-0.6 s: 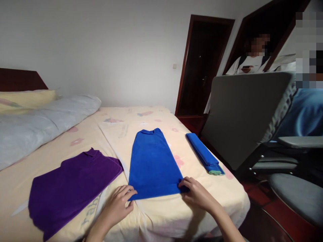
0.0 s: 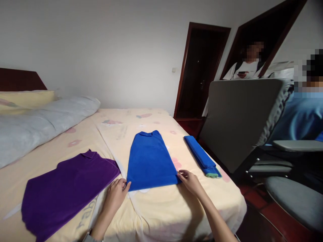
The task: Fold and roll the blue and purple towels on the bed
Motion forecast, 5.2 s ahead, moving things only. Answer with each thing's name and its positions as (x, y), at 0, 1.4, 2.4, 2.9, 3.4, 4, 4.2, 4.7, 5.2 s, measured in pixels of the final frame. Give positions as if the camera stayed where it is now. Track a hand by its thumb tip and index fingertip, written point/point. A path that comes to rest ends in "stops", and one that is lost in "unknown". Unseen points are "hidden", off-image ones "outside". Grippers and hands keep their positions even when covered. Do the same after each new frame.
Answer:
blue towel: (150, 163) (153, 168) (153, 167) (152, 164) (152, 164) (152, 164) (152, 164) (153, 168) (153, 172)
left hand: (130, 181)/(127, 185) (129, 192)/(127, 193) (128, 197)/(134, 193) (133, 181)/(129, 179) (133, 184)/(129, 185) (134, 183)/(129, 184) (133, 181)/(129, 183) (134, 187)/(130, 187) (133, 202)/(134, 199)
right hand: (178, 172)/(177, 171) (183, 180)/(181, 181) (188, 186)/(181, 183) (180, 174)/(179, 170) (179, 174)/(178, 170) (180, 172)/(178, 172) (180, 173)/(178, 172) (183, 178)/(181, 178) (187, 190)/(181, 187)

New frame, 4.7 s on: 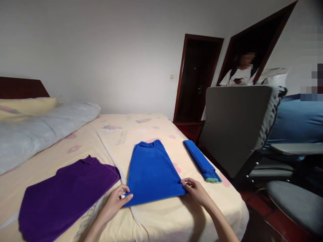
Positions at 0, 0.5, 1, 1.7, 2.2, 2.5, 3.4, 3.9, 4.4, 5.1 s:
blue towel: (152, 174) (152, 178) (152, 172) (152, 171) (155, 176) (154, 182) (153, 174) (155, 173) (155, 181) (155, 184)
left hand: (133, 193)/(129, 194) (132, 210)/(134, 206) (129, 193)/(130, 190) (132, 190)/(130, 191) (133, 193)/(130, 195) (132, 204)/(130, 205) (132, 190)/(130, 187) (135, 191)/(131, 188) (133, 197)/(128, 197) (130, 219)/(136, 208)
right hand: (183, 184)/(181, 184) (186, 196)/(181, 193) (182, 181)/(179, 179) (180, 179)/(180, 177) (185, 183)/(185, 183) (186, 192)/(185, 192) (181, 179)/(180, 177) (182, 180)/(180, 176) (186, 188)/(185, 185) (190, 203)/(182, 197)

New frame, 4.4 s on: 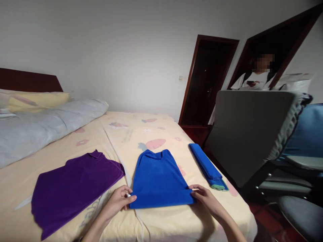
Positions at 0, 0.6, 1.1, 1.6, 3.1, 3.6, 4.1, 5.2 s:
left hand: (137, 195)/(131, 194) (133, 215)/(139, 206) (132, 197)/(136, 190) (137, 187)/(135, 184) (138, 201)/(135, 201) (143, 159)/(143, 162) unknown
right hand: (191, 192)/(189, 189) (195, 208)/(186, 200) (189, 189)/(185, 186) (185, 183)/(185, 181) (191, 195)/(189, 193) (179, 159)/(178, 161) (172, 151)/(172, 153) (191, 194)/(190, 195)

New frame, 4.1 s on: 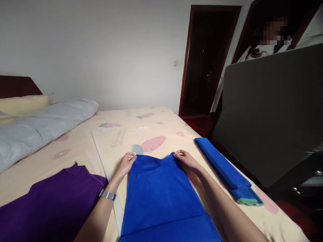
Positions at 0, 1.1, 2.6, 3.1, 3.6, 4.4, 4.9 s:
blue towel: (161, 200) (160, 212) (157, 188) (158, 190) (161, 212) (159, 199) (158, 193)
right hand: (173, 154)/(175, 156) (211, 228)/(208, 227) (194, 193)/(193, 193) (197, 194)/(197, 190) (210, 224)/(207, 221) (205, 213)/(197, 200) (194, 195)/(193, 189)

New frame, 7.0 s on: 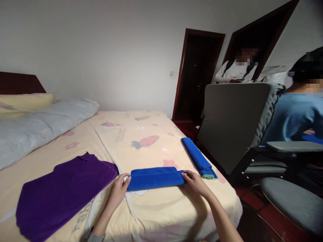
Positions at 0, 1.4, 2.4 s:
blue towel: (155, 179) (155, 177) (195, 151)
left hand: (131, 177)/(130, 176) (128, 185)/(136, 178) (141, 188)/(143, 189)
right hand: (182, 173)/(180, 175) (183, 174)/(175, 169) (202, 156)/(203, 155)

